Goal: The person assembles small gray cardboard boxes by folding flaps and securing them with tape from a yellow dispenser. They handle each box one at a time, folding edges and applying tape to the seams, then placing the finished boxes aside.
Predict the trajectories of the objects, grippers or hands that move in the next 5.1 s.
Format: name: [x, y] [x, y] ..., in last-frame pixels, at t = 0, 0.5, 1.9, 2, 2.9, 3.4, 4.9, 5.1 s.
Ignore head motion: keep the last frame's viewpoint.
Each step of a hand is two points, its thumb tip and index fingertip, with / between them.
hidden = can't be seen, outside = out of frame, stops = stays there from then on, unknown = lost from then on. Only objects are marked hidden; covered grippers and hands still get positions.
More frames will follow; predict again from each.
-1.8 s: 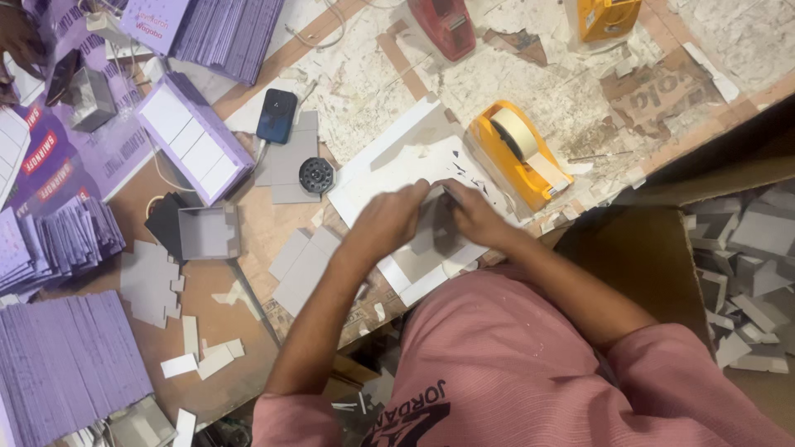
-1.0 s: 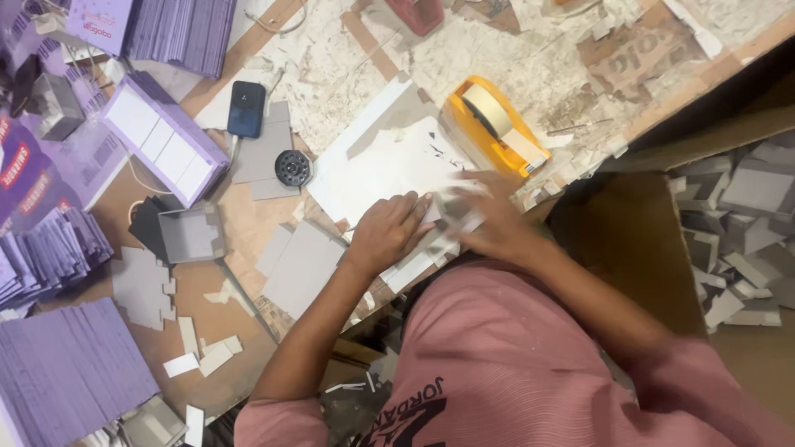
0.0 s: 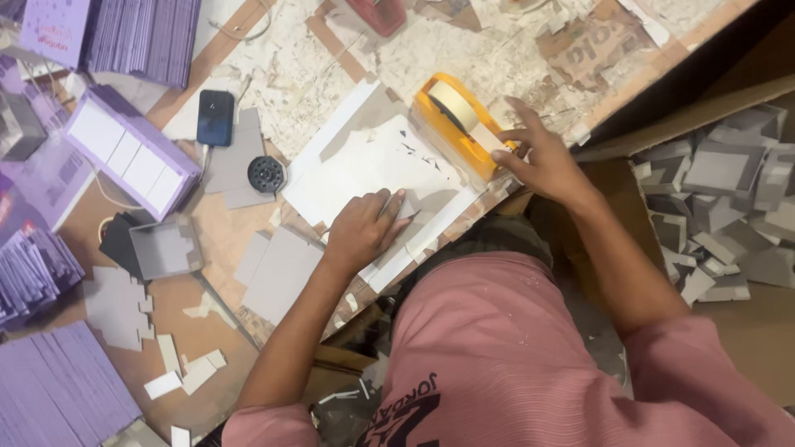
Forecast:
left hand: [406, 221]/[400, 193] [406, 219]/[400, 189] [400, 219]/[394, 187] [403, 219]/[395, 188] [404, 216]/[396, 186] [407, 214]/[398, 184] [407, 220]/[391, 178] [400, 205]/[383, 167]
right hand: [498, 157]/[515, 101] [521, 169]/[543, 132] [483, 127]/[501, 100] [486, 131]/[514, 98] [513, 149]/[532, 126] [577, 137]/[600, 116] [413, 192]/[406, 152] [417, 186]/[428, 137]

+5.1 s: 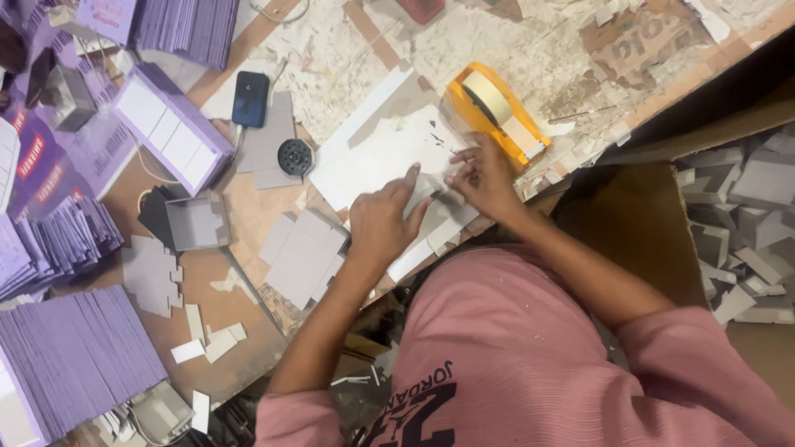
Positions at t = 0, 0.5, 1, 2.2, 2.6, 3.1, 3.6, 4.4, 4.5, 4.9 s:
small gray cardboard box: [420, 195] [406, 200] [427, 211] [427, 211] [429, 212] [430, 214] [429, 213] [419, 184] [416, 187] [430, 196]
left hand: [430, 201]/[416, 161] [403, 168]/[379, 183] [440, 232]/[436, 192] [443, 226]/[436, 190] [440, 229]/[437, 191] [440, 229]/[437, 193] [440, 230]/[437, 194] [448, 231]/[441, 222] [436, 236]/[437, 225] [440, 218]/[439, 182]
right hand: [447, 183]/[462, 134] [438, 239]/[436, 199] [446, 207]/[446, 171] [464, 197]/[458, 188] [455, 213]/[457, 157] [460, 217]/[474, 150] [443, 212]/[447, 151] [457, 192]/[466, 169] [456, 195]/[460, 161] [461, 210]/[450, 179]

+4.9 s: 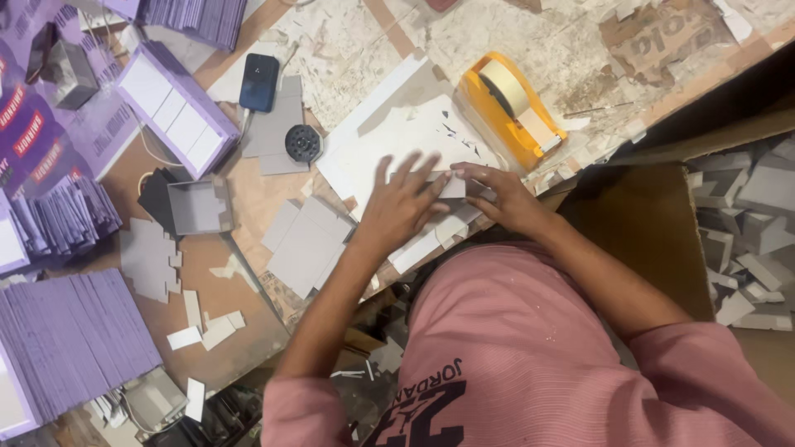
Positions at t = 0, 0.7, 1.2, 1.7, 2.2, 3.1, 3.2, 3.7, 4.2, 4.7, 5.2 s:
small gray cardboard box: [435, 189] [439, 189] [441, 189] [443, 185] [442, 185] [442, 189] [442, 190] [445, 188] [446, 185] [450, 198] [450, 210]
left hand: [445, 211]/[444, 174] [442, 207]/[445, 176] [443, 204]/[446, 176] [442, 202]/[445, 173] [442, 202]/[447, 173] [447, 206]/[446, 177] [446, 204]/[444, 177] [449, 205]/[443, 173] [452, 200]/[444, 169] [436, 174]/[405, 195] [455, 234]/[460, 195]
right hand: [466, 203]/[456, 171] [542, 135]/[543, 143] [603, 108]/[609, 98] [547, 144]/[578, 104] [604, 142]/[635, 102] [460, 184]/[474, 139] [453, 188]/[479, 138] [463, 186]/[456, 153] [464, 168]/[464, 151] [460, 227]/[459, 175] [471, 207]/[467, 171]

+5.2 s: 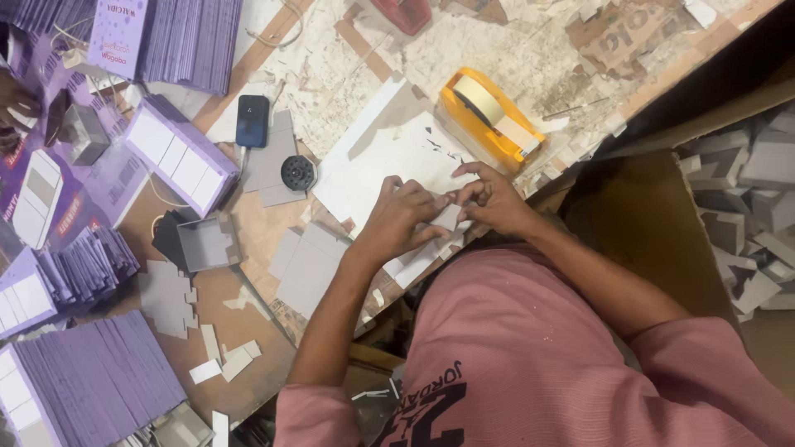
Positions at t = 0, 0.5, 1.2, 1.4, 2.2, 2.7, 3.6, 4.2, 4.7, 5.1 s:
small gray cardboard box: [312, 269] [312, 269] [312, 269] [312, 269] [312, 269] [312, 269] [310, 268] [391, 221] [398, 240] [424, 206]
left hand: [446, 238]/[449, 201] [451, 235]/[452, 199] [452, 235]/[451, 195] [451, 236]/[450, 196] [452, 235]/[446, 177] [449, 234]/[444, 174] [336, 257]/[269, 217] [377, 218]/[362, 219] [390, 229]/[365, 213] [410, 199]/[417, 176]
right hand: [463, 212]/[455, 178] [479, 208]/[475, 195] [465, 210]/[459, 195] [463, 218]/[460, 185] [470, 213]/[463, 211] [470, 213]/[462, 207] [616, 215]/[633, 193] [424, 212]/[410, 187] [444, 227]/[410, 210] [452, 203]/[432, 171]

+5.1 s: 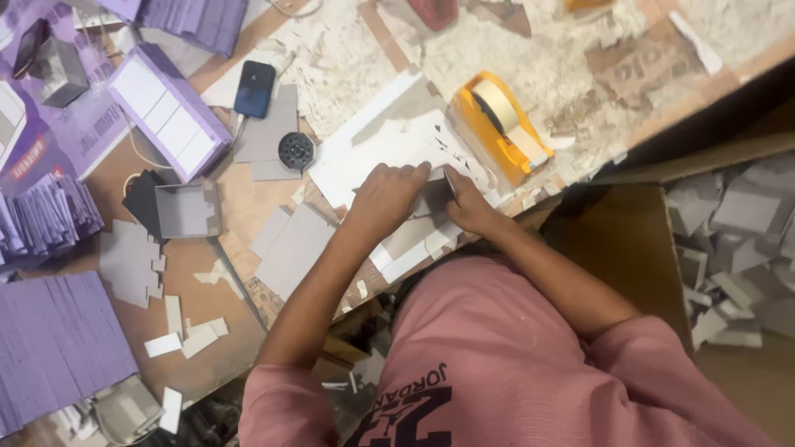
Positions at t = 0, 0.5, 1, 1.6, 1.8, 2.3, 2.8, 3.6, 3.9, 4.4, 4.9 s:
left hand: [416, 187]/[425, 164] [432, 207]/[430, 167] [441, 213]/[432, 174] stops
right hand: [452, 197]/[437, 163] [439, 205]/[433, 170] [435, 209]/[432, 172] [525, 142]/[529, 150] [529, 140]/[526, 154] [585, 153]/[598, 129] [525, 138]/[561, 101] [556, 167]/[586, 145] [589, 159]/[629, 136] [450, 188]/[460, 152] [441, 192]/[463, 156]

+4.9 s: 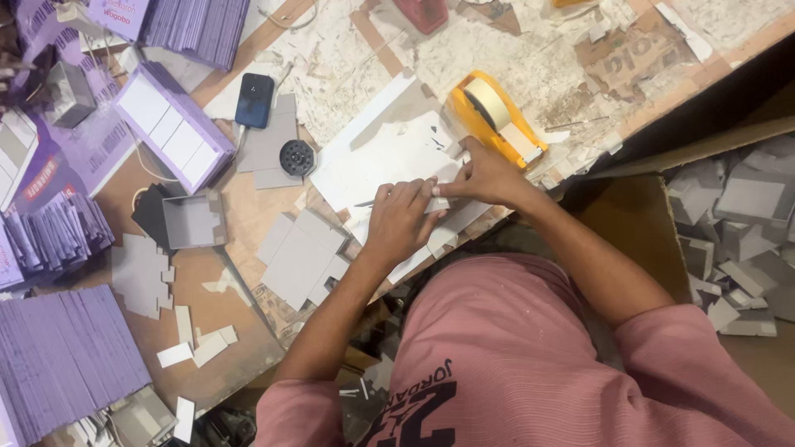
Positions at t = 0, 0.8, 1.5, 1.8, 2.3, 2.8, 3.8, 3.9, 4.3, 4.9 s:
left hand: [443, 214]/[433, 177] [445, 213]/[435, 178] [424, 174]/[396, 161] [422, 165]/[392, 161] [439, 229]/[443, 190] [440, 228]/[441, 191] [437, 229]/[440, 198] [437, 230]/[441, 196] stops
right hand: [437, 194]/[458, 157] [450, 191]/[457, 170] [435, 267]/[441, 197] [443, 237]/[445, 204] [446, 211]/[449, 179] [443, 209]/[446, 174] [439, 213]/[449, 178] [439, 212]/[448, 178] [436, 211]/[441, 172] [456, 205]/[466, 158]

